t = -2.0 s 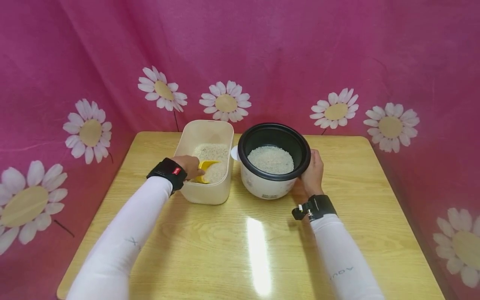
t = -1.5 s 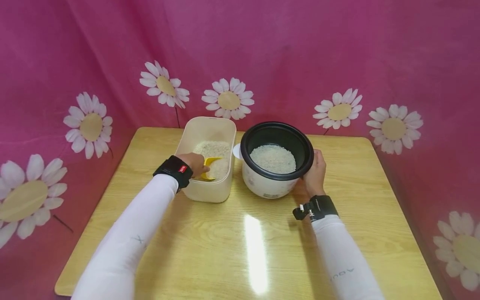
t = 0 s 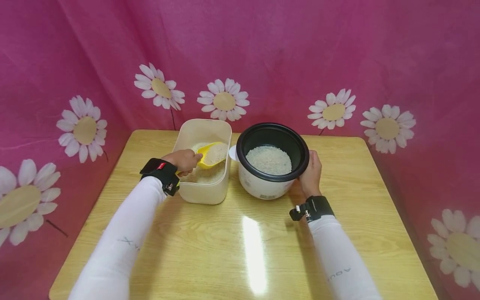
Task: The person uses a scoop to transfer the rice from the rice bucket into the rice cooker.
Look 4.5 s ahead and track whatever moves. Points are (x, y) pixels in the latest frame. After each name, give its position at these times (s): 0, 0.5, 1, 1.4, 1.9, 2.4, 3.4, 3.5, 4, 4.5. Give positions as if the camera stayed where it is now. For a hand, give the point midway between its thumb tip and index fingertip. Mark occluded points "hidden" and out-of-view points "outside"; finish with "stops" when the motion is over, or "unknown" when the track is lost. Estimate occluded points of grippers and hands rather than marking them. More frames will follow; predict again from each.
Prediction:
yellow plastic scoop: (205, 157) (205, 154) (203, 153) (202, 150) (202, 144) (200, 145) (208, 141) (210, 141) (220, 138) (236, 140)
left hand: (201, 163) (201, 160) (200, 160) (200, 159) (202, 153) (201, 154) (209, 150) (211, 150) (219, 149) (235, 148)

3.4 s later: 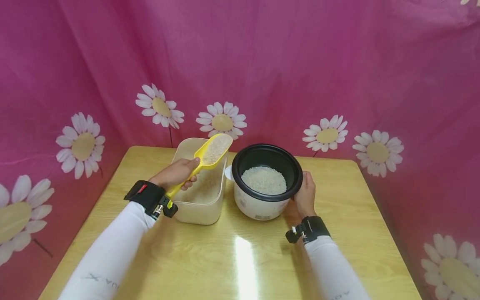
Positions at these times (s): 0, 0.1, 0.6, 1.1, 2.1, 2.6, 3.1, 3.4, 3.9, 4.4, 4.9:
yellow plastic scoop: (205, 158) (208, 158) (218, 156) (233, 158) (247, 157) (248, 159) (247, 154) (246, 152) (244, 148) stops
left hand: (206, 167) (209, 167) (217, 166) (233, 166) (245, 167) (245, 168) (243, 163) (241, 161) (239, 157) stops

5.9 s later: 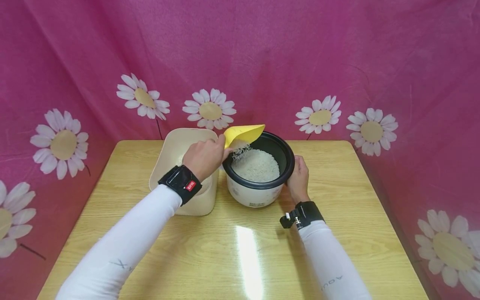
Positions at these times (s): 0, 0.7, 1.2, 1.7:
yellow plastic scoop: (235, 138) (235, 141) (201, 130) (185, 138)
left hand: (229, 147) (227, 151) (198, 140) (181, 144)

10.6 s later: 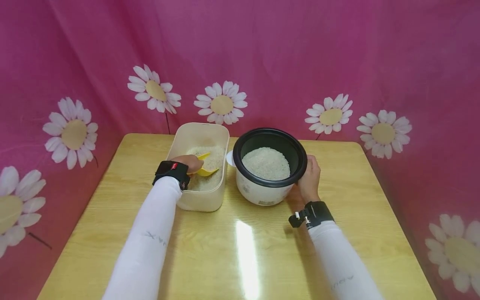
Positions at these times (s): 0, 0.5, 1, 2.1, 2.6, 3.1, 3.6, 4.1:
yellow plastic scoop: (205, 166) (205, 163) (202, 157) (193, 150) (191, 146) (202, 143) (222, 139) (238, 139)
left hand: (202, 166) (204, 164) (202, 160) (193, 157) (191, 153) (201, 150) (220, 148) (235, 147)

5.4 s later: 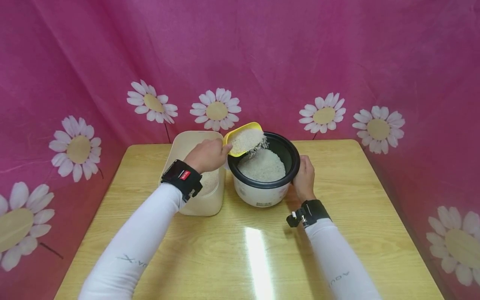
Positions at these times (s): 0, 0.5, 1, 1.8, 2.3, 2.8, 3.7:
yellow plastic scoop: (235, 142) (236, 141) (239, 139) (243, 140) (228, 132) (199, 128) (183, 152)
left hand: (231, 151) (232, 149) (236, 147) (238, 149) (224, 141) (196, 137) (181, 161)

